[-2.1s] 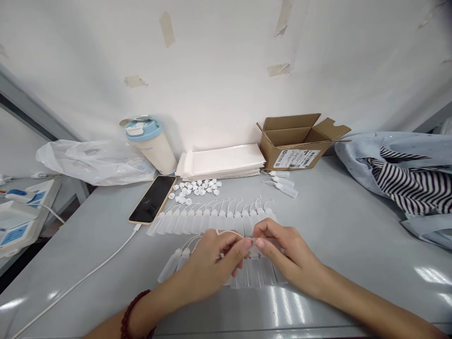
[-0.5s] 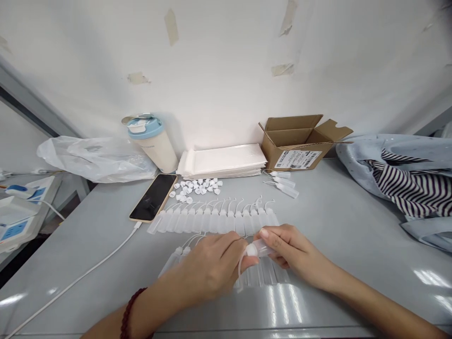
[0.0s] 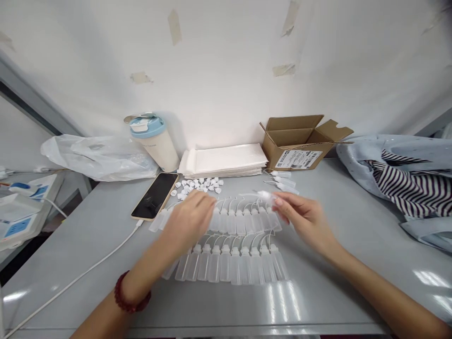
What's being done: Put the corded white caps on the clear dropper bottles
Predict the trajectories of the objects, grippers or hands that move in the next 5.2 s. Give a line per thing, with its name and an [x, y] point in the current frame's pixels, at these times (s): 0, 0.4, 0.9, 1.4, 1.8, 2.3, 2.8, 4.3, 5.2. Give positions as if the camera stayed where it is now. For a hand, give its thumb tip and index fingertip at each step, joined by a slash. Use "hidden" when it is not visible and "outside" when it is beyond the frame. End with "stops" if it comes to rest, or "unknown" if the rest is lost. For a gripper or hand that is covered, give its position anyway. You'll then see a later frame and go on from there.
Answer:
clear dropper bottle: [272, 199] [288, 185] [289, 187] stops
clear dropper bottle: [274, 219] [274, 219] [274, 219] [274, 219] [274, 219] [279, 220] [281, 216] [259, 230] [260, 234]
small white cap: [192, 198] [192, 198] [193, 198] [193, 195] [193, 187] [199, 186] [214, 195] hidden hidden
left hand: [212, 205]/[216, 207] [188, 196]/[196, 196] [192, 195]/[196, 198] [196, 195]/[196, 199] [195, 187]/[193, 186] [202, 185]/[201, 186] [215, 195]/[212, 203] [249, 234]/[246, 227] [248, 233]/[247, 246]
right hand: [275, 200]/[270, 204] [284, 185]/[282, 182] [286, 188]/[286, 183] [282, 191]/[284, 192] [271, 209]/[279, 217] [273, 213]/[285, 224] [275, 213]/[287, 222] [258, 222]/[252, 238] [253, 244]/[246, 233]

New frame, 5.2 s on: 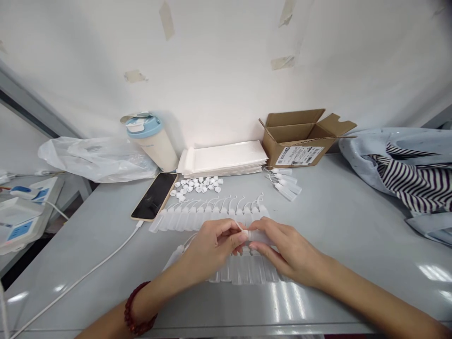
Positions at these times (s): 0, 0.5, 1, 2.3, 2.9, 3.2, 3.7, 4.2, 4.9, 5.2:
clear dropper bottle: [257, 236] [260, 235] [258, 237] [260, 245] [262, 243] [262, 245] [261, 235] [259, 233] [257, 234] [260, 232]
left hand: [248, 233]/[247, 245] [248, 239]/[257, 236] [251, 240]/[248, 254] [252, 253]/[251, 249] [253, 250]/[256, 242] [255, 244]/[247, 273] [249, 234]/[241, 262] [248, 236]/[245, 263] [247, 243]/[245, 244] [247, 235]/[242, 269]
right hand: [253, 244]/[246, 232] [256, 226]/[259, 243] [253, 235]/[257, 246] [254, 230]/[268, 251] [258, 226]/[262, 247] [258, 231]/[260, 248] [263, 235]/[256, 237] [261, 230]/[253, 235] [260, 227]/[253, 236] [262, 232]/[252, 229]

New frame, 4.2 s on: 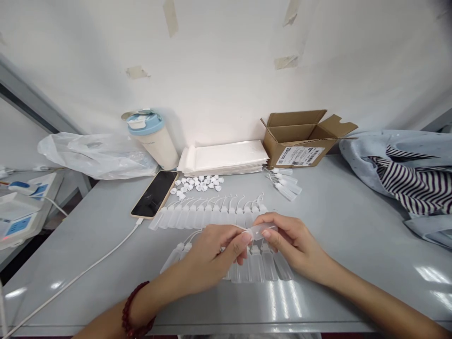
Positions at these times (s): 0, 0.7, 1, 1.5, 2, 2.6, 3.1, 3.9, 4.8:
clear dropper bottle: [260, 232] [257, 233] [261, 230] [257, 233] [273, 195] [296, 183] [291, 184] stops
clear dropper bottle: [263, 210] [263, 210] [263, 210] [263, 210] [263, 210] [263, 210] [263, 210] [268, 217] [274, 216]
small white cap: [182, 196] [182, 196] [182, 196] [182, 196] [182, 194] [181, 193] [186, 186] [204, 188] [231, 213]
left hand: [248, 234]/[245, 262] [247, 242]/[245, 243] [248, 233]/[242, 267] [246, 240]/[237, 255] [197, 195]/[200, 197] [184, 194]/[184, 195] [188, 186]/[186, 183] [206, 189]/[202, 187] [232, 213]/[236, 211]
right hand: [262, 229]/[253, 234] [260, 226]/[253, 235] [263, 231]/[253, 228] [260, 232]/[255, 242] [275, 201]/[270, 193] [288, 181]/[285, 177] [286, 183]/[284, 180] [266, 213]/[271, 216] [268, 208]/[267, 221]

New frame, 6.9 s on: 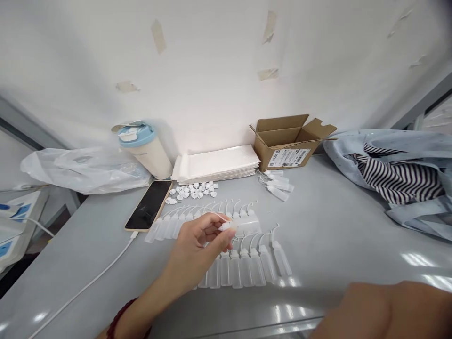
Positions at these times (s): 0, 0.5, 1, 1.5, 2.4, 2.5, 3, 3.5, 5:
clear dropper bottle: [242, 225] [244, 226] [245, 226] [243, 228] [246, 226] [246, 225] [246, 229] [246, 227] [249, 234]
left hand: [235, 230]/[231, 229] [236, 230]/[233, 231] [238, 232]/[234, 233] [239, 231]/[237, 233] [234, 232]/[236, 241] [235, 231]/[238, 238] [236, 235]/[237, 242] [240, 231]/[235, 257] [242, 245]/[238, 246]

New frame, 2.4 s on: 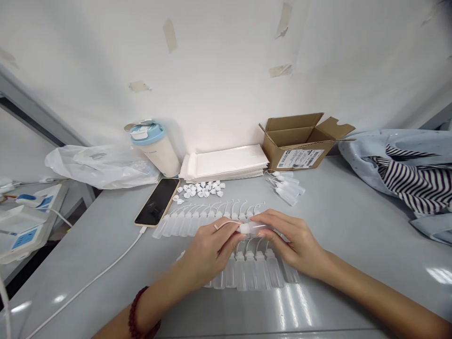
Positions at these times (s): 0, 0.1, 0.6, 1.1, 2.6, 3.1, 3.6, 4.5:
clear dropper bottle: [253, 228] [253, 227] [252, 231] [253, 230] [256, 237] [268, 196] [284, 183] [286, 186]
left hand: [240, 233]/[241, 242] [241, 233]/[244, 239] [242, 236]/[243, 243] [247, 233]/[240, 258] [248, 247]/[244, 247] [212, 201]/[222, 198] [214, 206]/[224, 197] [219, 203]/[226, 196]
right hand: [262, 230]/[250, 223] [261, 230]/[249, 223] [259, 231]/[248, 229] [260, 233]/[248, 225] [256, 226]/[252, 247] [269, 198]/[263, 200] [280, 184]/[278, 177] [282, 258]/[311, 257]

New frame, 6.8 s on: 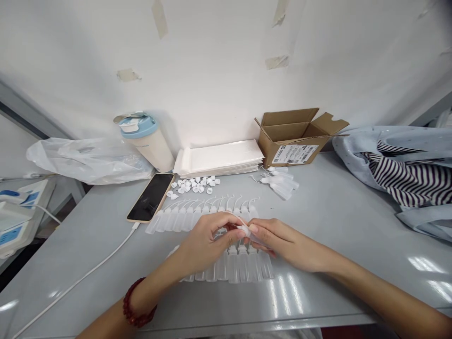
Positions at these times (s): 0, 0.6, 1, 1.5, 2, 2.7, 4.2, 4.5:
clear dropper bottle: [256, 238] [255, 238] [256, 239] [255, 238] [255, 237] [253, 228] [252, 231] [252, 232]
left hand: [245, 229]/[249, 235] [248, 233]/[254, 237] [251, 239]/[253, 239] [247, 235]/[250, 235] [246, 237]/[249, 240] [241, 227]/[239, 230] [239, 232]/[228, 255] [241, 241]/[235, 248]
right hand: [249, 225]/[260, 250] [245, 235]/[250, 250] [246, 232]/[253, 252] [247, 227]/[253, 250] [246, 228]/[253, 249] [248, 233]/[242, 232] [252, 235]/[241, 231] [252, 234]/[244, 234]

